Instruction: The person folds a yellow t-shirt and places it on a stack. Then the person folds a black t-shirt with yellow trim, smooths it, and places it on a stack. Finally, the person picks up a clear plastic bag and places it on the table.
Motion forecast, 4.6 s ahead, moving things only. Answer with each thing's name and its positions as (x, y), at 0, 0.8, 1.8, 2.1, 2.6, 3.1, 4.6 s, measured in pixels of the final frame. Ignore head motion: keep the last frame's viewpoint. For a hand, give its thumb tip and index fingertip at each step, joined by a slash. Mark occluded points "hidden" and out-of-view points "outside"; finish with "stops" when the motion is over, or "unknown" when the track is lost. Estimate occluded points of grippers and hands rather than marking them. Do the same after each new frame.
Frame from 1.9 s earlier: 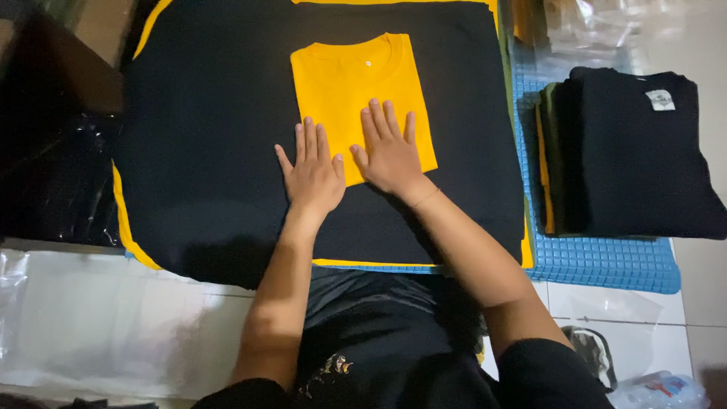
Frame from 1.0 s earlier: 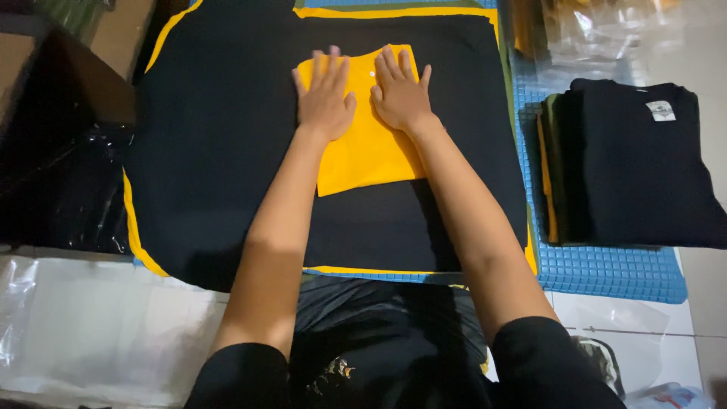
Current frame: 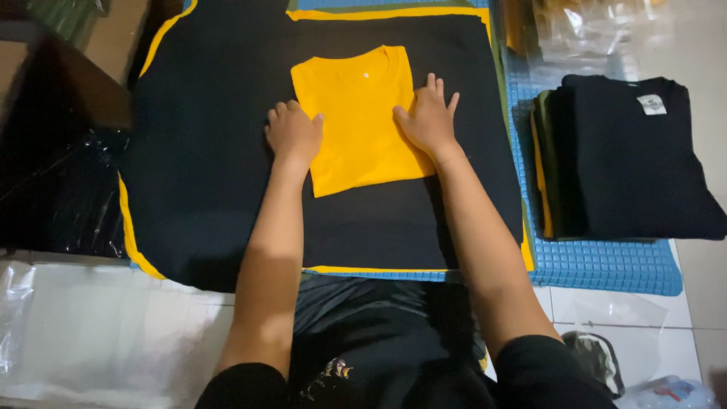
yellow t-shirt: (360, 120) (376, 127) (373, 126) (373, 126) (372, 128) (445, 131) (649, 162)
left hand: (320, 115)/(294, 107) (338, 136)/(316, 120) (372, 146)/(367, 110) (357, 144)/(340, 120) (334, 134)/(320, 131) (397, 119)/(391, 101) (493, 222)/(498, 197)
right hand: (394, 104)/(408, 98) (415, 129)/(422, 127) (399, 130)/(422, 102) (416, 124)/(437, 102) (410, 123)/(423, 116) (508, 107)/(500, 91) (600, 157)/(664, 122)

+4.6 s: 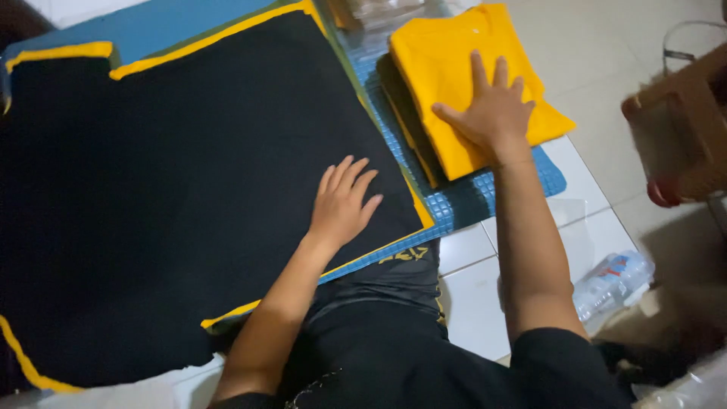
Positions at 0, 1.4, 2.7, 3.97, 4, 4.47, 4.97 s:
yellow t-shirt: (475, 91) (455, 93) stops
black t-shirt: (187, 187) (187, 187) (182, 178) (209, 204) (209, 204) (204, 190) (194, 196)
left hand: (379, 196)/(374, 172) (238, 257)/(236, 250) (100, 378)/(93, 353) (42, 165)/(29, 173) (39, 165)/(33, 173) outside (75, 128)/(55, 115)
right hand: (435, 102)/(472, 52) (306, 226)/(305, 222) (400, 178)/(390, 173) (289, 58)/(309, 49) (290, 56)/(310, 47) (294, 28)/(304, 16) (261, 42)/(253, 19)

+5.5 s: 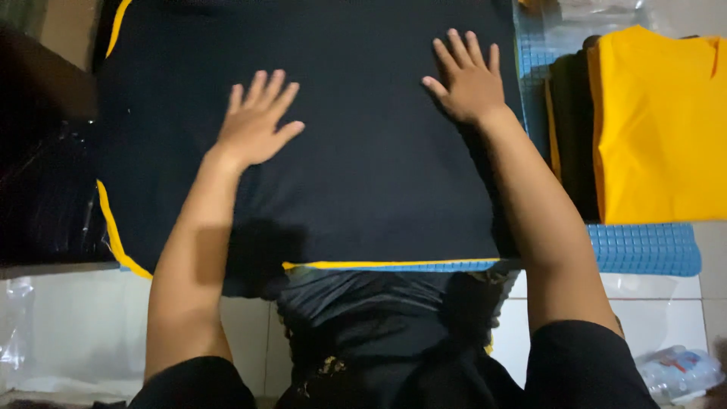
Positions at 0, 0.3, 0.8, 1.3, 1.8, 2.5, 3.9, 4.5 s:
black t-shirt: (312, 134) (312, 134) (316, 125) (318, 125) (328, 97) (315, 92) stops
left hand: (299, 123)/(293, 83) (224, 171)/(215, 151) (196, 245)/(150, 240) (146, 246)/(145, 235) (111, 76)/(109, 59) (125, 153)/(123, 159) (336, 133)/(326, 95) (352, 135)/(342, 95)
right hand: (424, 78)/(435, 40) (464, 143)/(475, 105) (470, 207)/(470, 198) (487, 196)/(498, 183) (518, 69)/(527, 54) (514, 116)/(539, 78) (397, 129)/(401, 87) (415, 126)/(430, 84)

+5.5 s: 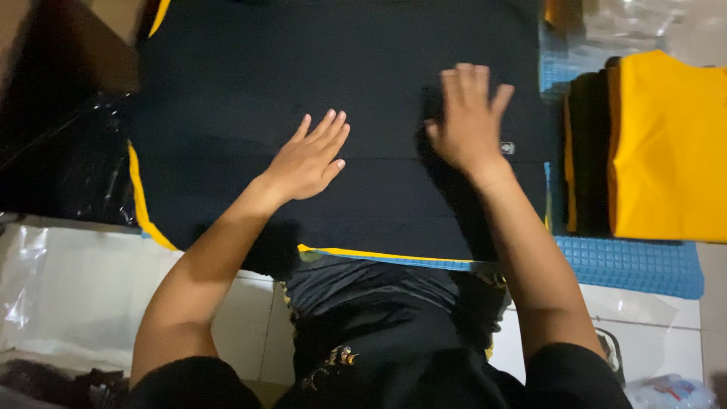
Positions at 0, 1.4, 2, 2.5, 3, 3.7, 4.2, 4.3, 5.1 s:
black t-shirt: (341, 97) (341, 97) (341, 97) (345, 91) (348, 91) (348, 134) stops
left hand: (342, 159)/(348, 125) (221, 79)/(218, 74) (229, 139)/(204, 103) (193, 157)/(214, 118) (179, 137)/(200, 110) (177, 215)/(184, 165) (328, 57)/(331, 42) (332, 45)/(330, 42) (365, 42)/(355, 43)
right hand: (431, 127)/(447, 74) (290, 107)/(270, 69) (344, 146)/(359, 100) (505, 146)/(497, 116) (525, 130)/(511, 110) (525, 230)/(517, 182) (480, 51)/(494, 38) (492, 43)/(513, 43) (438, 53)/(446, 42)

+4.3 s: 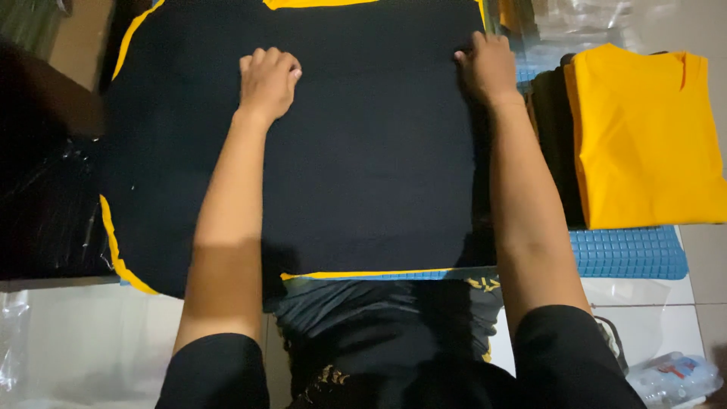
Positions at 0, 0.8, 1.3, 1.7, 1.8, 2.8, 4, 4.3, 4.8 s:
left hand: (298, 74)/(296, 71) (330, 67)/(321, 69) (353, 100)/(350, 70) (322, 97)/(307, 67) (303, 87)/(300, 66) (281, 72)/(275, 68) (453, 59)/(446, 62) (445, 61)/(432, 61) (347, 73)/(334, 68)
right hand: (454, 54)/(474, 52) (402, 70)/(408, 60) (365, 102)/(363, 64) (429, 89)/(444, 56) (459, 79)/(472, 54) (490, 69)/(493, 61) (504, 47)/(503, 48) (504, 46)/(507, 63) (484, 59)/(487, 52)

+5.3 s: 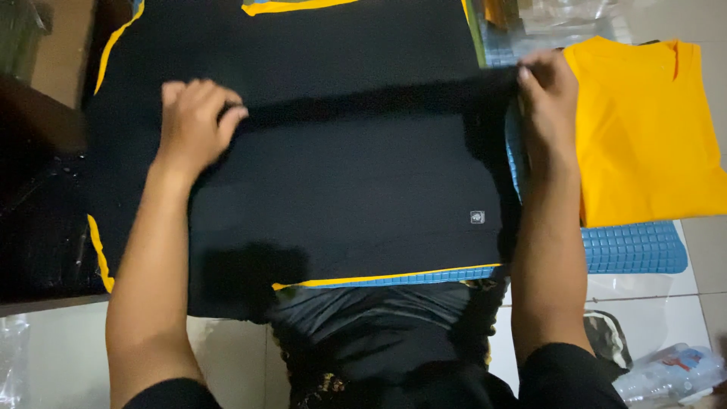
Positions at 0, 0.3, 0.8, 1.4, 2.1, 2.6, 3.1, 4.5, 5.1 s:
black t-shirt: (312, 165) (307, 172) (309, 177) (320, 178) (308, 176) (303, 174) stops
left hand: (245, 112)/(238, 108) (263, 191)/(261, 188) (128, 156)/(134, 137) (131, 140)/(128, 132) (110, 143)/(118, 136) (97, 142)/(111, 132) (185, 129)/(182, 118) (355, 169)/(351, 130) (219, 156)/(203, 137)
right hand: (518, 75)/(524, 65) (514, 165)/(510, 155) (357, 139)/(359, 126) (196, 138)/(210, 131) (204, 226)/(205, 201) (437, 127)/(459, 117) (451, 119)/(478, 112) (370, 157)/(377, 115) (427, 142)/(458, 105)

